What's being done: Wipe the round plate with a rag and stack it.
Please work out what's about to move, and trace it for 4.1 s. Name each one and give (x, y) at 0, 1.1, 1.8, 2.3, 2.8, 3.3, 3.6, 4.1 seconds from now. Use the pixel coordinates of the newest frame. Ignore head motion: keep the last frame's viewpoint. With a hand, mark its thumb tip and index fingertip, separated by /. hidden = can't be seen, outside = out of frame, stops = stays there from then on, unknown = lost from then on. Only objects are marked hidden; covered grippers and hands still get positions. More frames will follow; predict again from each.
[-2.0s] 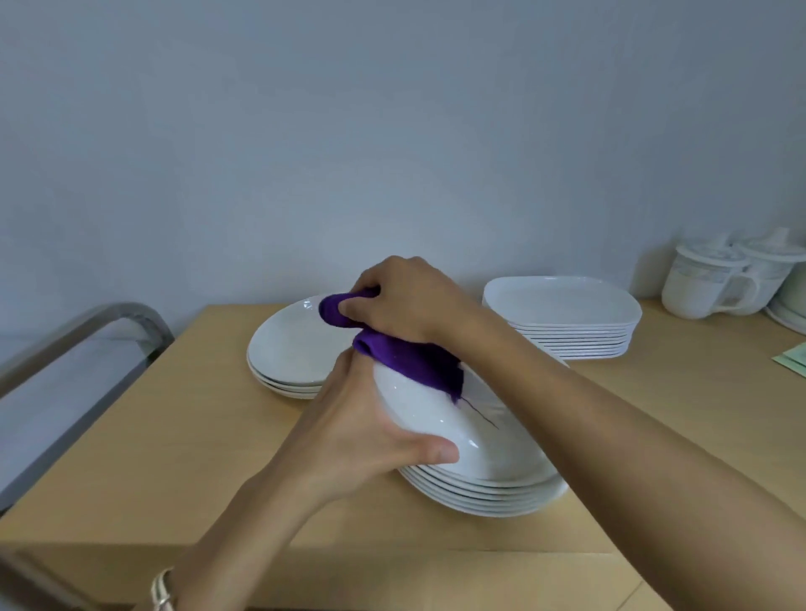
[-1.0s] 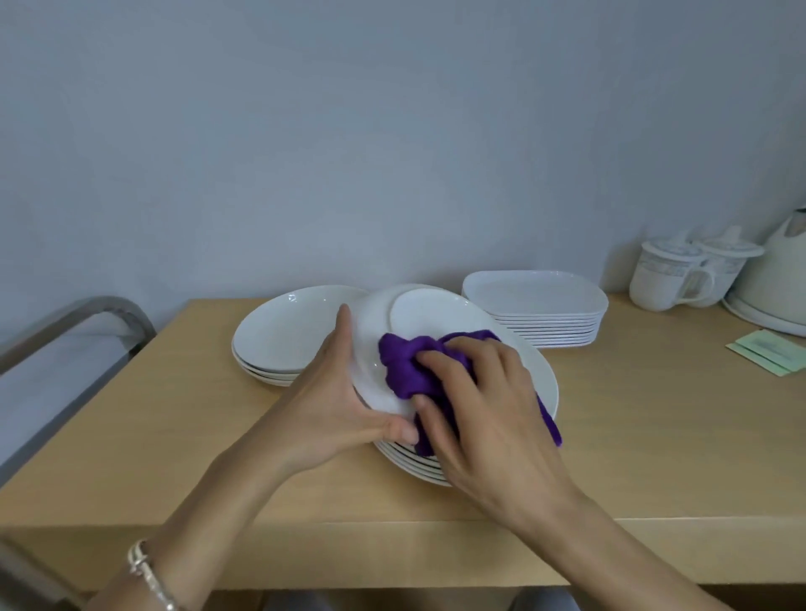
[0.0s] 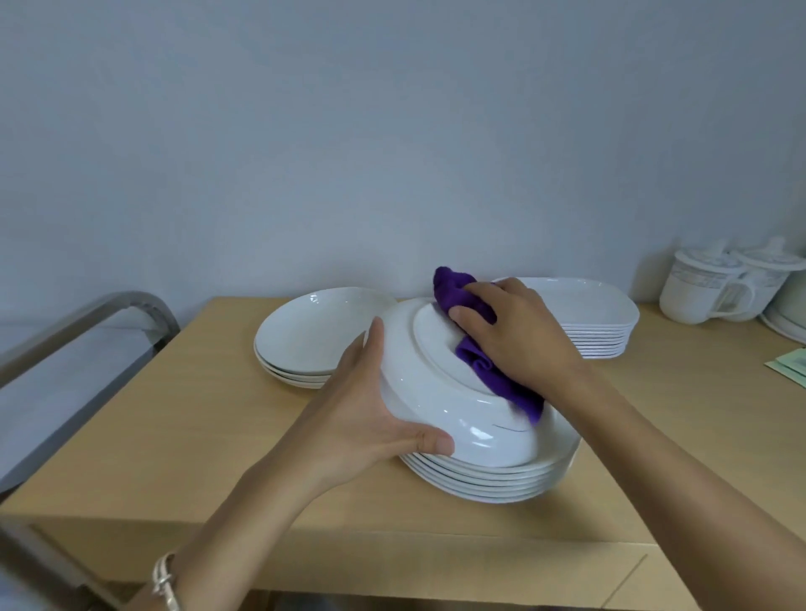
purple rag: (485, 346) (467, 384) (498, 373) (524, 358) (482, 408) (480, 409) (477, 411) (471, 407)
white round plate: (461, 378) (467, 383) (462, 380) (432, 342) (351, 272) (328, 321) stops
left hand: (461, 455)/(420, 325) (462, 455)/(400, 322) (407, 343)/(422, 349) (389, 292)/(406, 280) (370, 285)/(374, 277) (360, 342)/(365, 317) (362, 348)/(379, 322) (361, 349)/(371, 314)
right hand: (456, 305)/(456, 289) (424, 325)/(426, 326) (473, 318)/(474, 315) (512, 290)/(506, 300) (443, 363)/(446, 363) (443, 362)/(447, 355) (444, 361)/(447, 354) (439, 383)/(443, 351)

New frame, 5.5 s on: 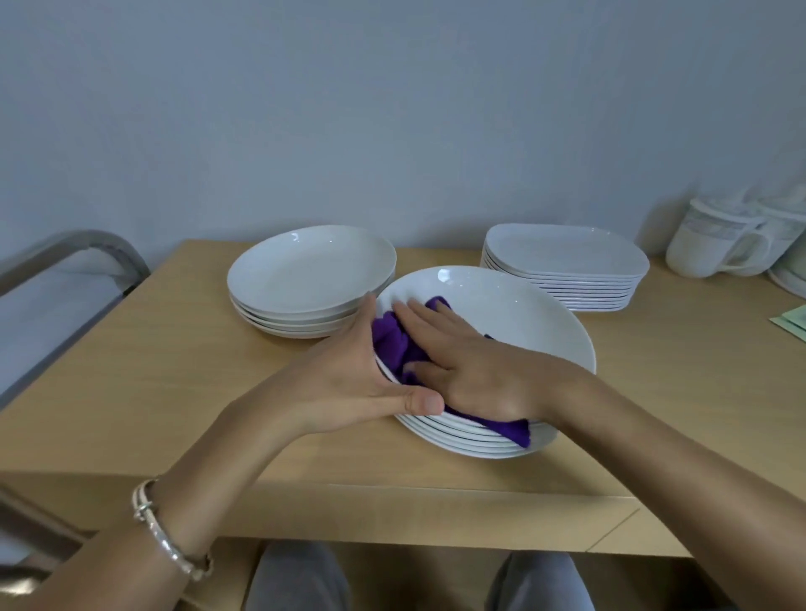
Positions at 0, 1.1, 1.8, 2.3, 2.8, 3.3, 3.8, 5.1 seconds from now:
purple rag: (416, 359) (418, 337) (414, 366) (503, 334) (533, 339) (544, 304) (662, 161) (466, 289)
white round plate: (485, 340) (485, 340) (485, 340) (485, 340) (485, 340) (499, 346) (526, 250) (479, 337)
left hand: (450, 405)/(392, 281) (445, 408)/(418, 285) (452, 413)/(421, 297) (443, 416)/(441, 308) (486, 425)/(476, 321) (551, 402)/(525, 396) (446, 169)/(452, 225) (457, 414)/(383, 271)
right hand: (409, 359)/(392, 295) (405, 307)/(394, 276) (403, 343)/(395, 303) (491, 317)/(496, 289) (538, 299)/(506, 274) (556, 259)/(518, 248) (715, 105)/(702, 58) (451, 264)/(445, 245)

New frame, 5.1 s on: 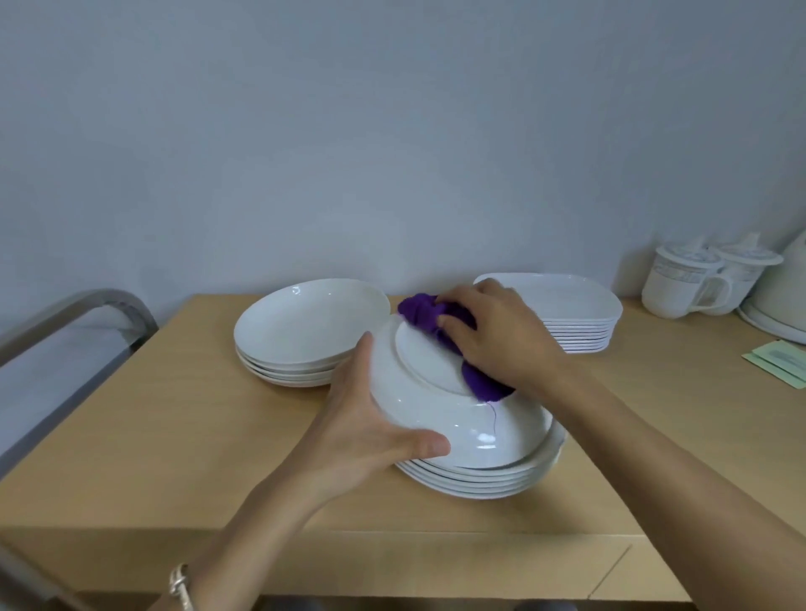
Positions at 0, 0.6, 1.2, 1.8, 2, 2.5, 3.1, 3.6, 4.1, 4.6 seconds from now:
purple rag: (453, 338) (448, 378) (446, 340) (398, 344) (438, 321) (508, 381) (382, 362) (423, 321) (496, 359) (473, 350)
left hand: (446, 456)/(378, 323) (450, 452)/(379, 323) (457, 454)/(387, 325) (456, 448)/(416, 331) (458, 456)/(390, 327) (459, 453)/(376, 324) (390, 426)/(324, 311) (424, 438)/(322, 318) (429, 438)/(364, 327) (431, 438)/(368, 326)
right hand: (439, 316)/(433, 298) (434, 357)/(422, 345) (448, 335)/(443, 321) (365, 299)/(360, 303) (411, 283)/(410, 291) (514, 359)/(499, 339) (376, 349)/(382, 352) (415, 285)/(412, 283) (480, 338)/(472, 317) (456, 312)/(454, 299)

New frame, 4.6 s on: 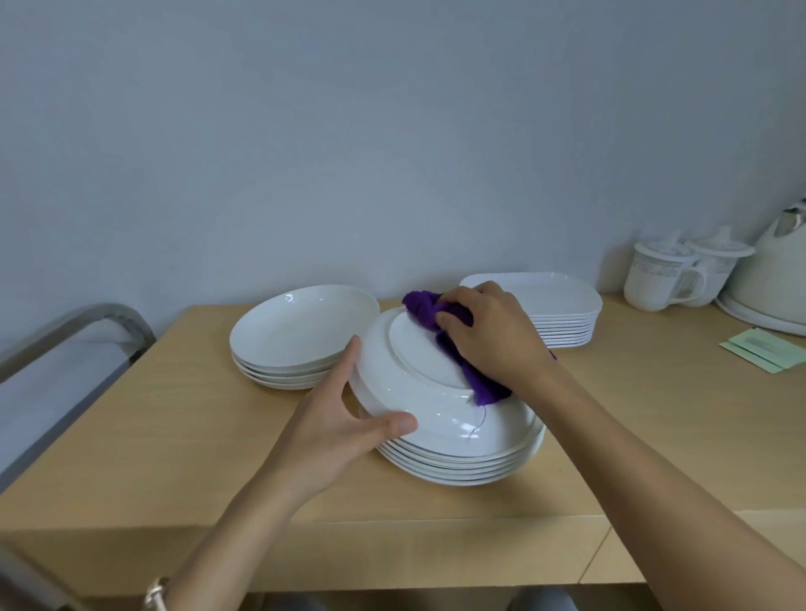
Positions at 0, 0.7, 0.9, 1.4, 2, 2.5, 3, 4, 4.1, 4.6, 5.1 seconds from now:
purple rag: (457, 346) (452, 341) (459, 331) (466, 325) (461, 346) (467, 355) (447, 410) (445, 422) (420, 417) (471, 369) (401, 394)
white round plate: (443, 378) (443, 377) (445, 371) (409, 345) (302, 278) (301, 316) stops
left hand: (415, 427)/(357, 327) (402, 378)/(351, 323) (395, 344)/(339, 311) (351, 321)/(357, 302) (330, 288)/(325, 278) (332, 336)/(346, 315) (404, 375)/(372, 321) (429, 451)/(376, 333) (428, 454)/(367, 324) (427, 452)/(389, 341) (429, 459)/(361, 318)
right hand: (439, 310)/(438, 298) (440, 306)/(438, 296) (451, 297)/(444, 293) (458, 272)/(446, 271) (449, 294)/(438, 300) (453, 307)/(443, 307) (424, 380)/(407, 359) (447, 423)/(425, 373) (408, 421)/(392, 370) (460, 361)/(460, 321) (372, 376)/(366, 348)

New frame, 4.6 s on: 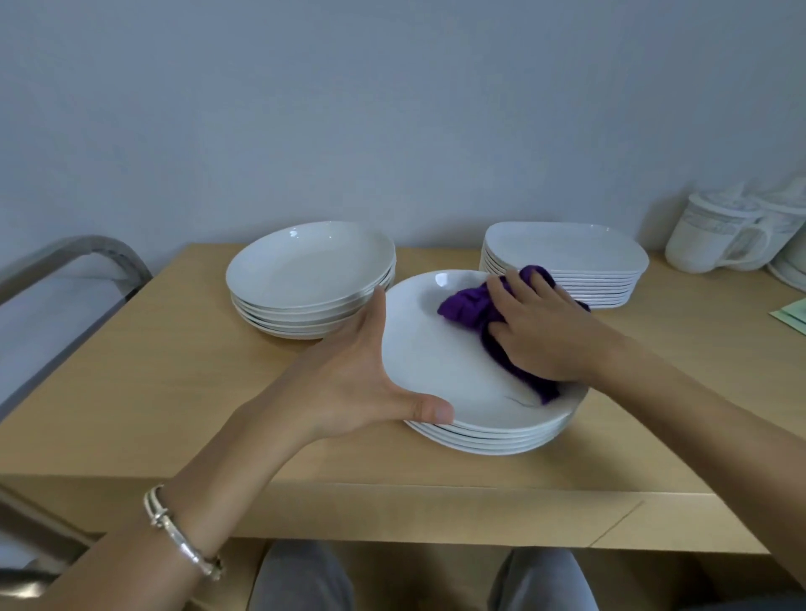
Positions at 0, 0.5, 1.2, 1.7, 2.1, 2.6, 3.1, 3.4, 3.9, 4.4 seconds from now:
purple rag: (497, 328) (419, 351) (452, 389) (488, 327) (483, 353) (598, 242) (582, 221) (511, 296) (469, 322) (480, 319)
white round plate: (481, 350) (481, 350) (481, 350) (481, 350) (491, 359) (520, 345) (499, 305) (483, 337) (471, 345) (467, 340)
left hand: (453, 419)/(410, 292) (456, 428)/(378, 263) (452, 431)/(391, 263) (457, 431)/(412, 309) (491, 442)/(467, 415) (527, 382)/(502, 388) (374, 229)/(417, 231) (363, 288)/(402, 281) (433, 428)/(388, 288) (434, 427)/(386, 294)
right hand: (487, 317)/(488, 274) (389, 330)/(381, 299) (433, 384)/(410, 343) (466, 306)/(474, 275) (465, 348)/(475, 319) (575, 192)/(576, 160) (564, 166)/(594, 86) (485, 260)/(497, 208) (446, 292)/(448, 256) (453, 286)/(452, 284)

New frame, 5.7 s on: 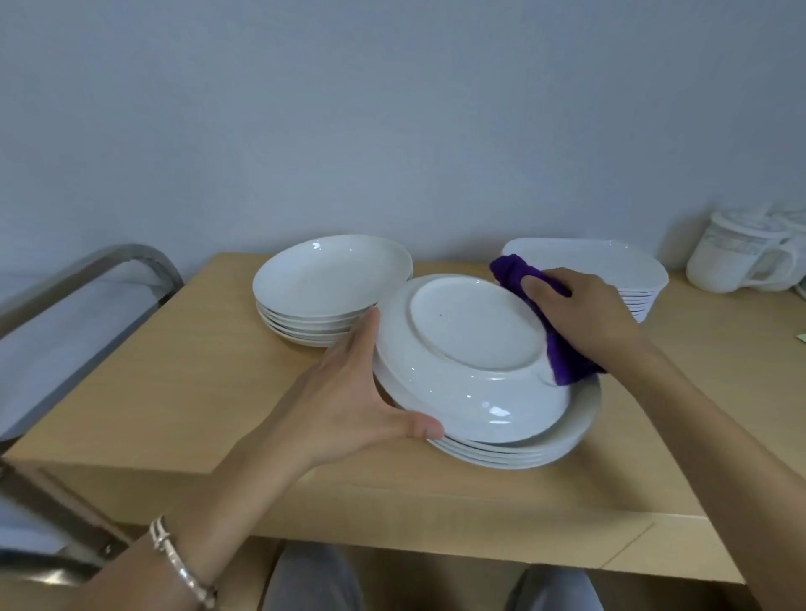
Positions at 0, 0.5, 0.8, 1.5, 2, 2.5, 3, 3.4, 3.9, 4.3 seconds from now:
purple rag: (544, 317) (446, 354) (400, 308) (522, 304) (439, 340) (422, 390) (464, 321) (519, 344) (528, 344) (555, 305)
left hand: (444, 438)/(409, 300) (445, 410)/(362, 306) (429, 409)/(370, 296) (450, 420)/(407, 297) (448, 422)/(330, 293) (444, 423)/(359, 288) (444, 413)/(395, 289) (456, 433)/(404, 283) (380, 363)/(441, 337) (386, 303)/(429, 318)
right hand: (527, 276)/(525, 296) (415, 364)/(424, 331) (360, 297)/(382, 293) (505, 267)/(503, 277) (397, 280)/(396, 269) (418, 403)/(406, 392) (442, 276)/(443, 266) (499, 303)/(498, 277) (504, 304)/(503, 279) (545, 243)/(541, 221)

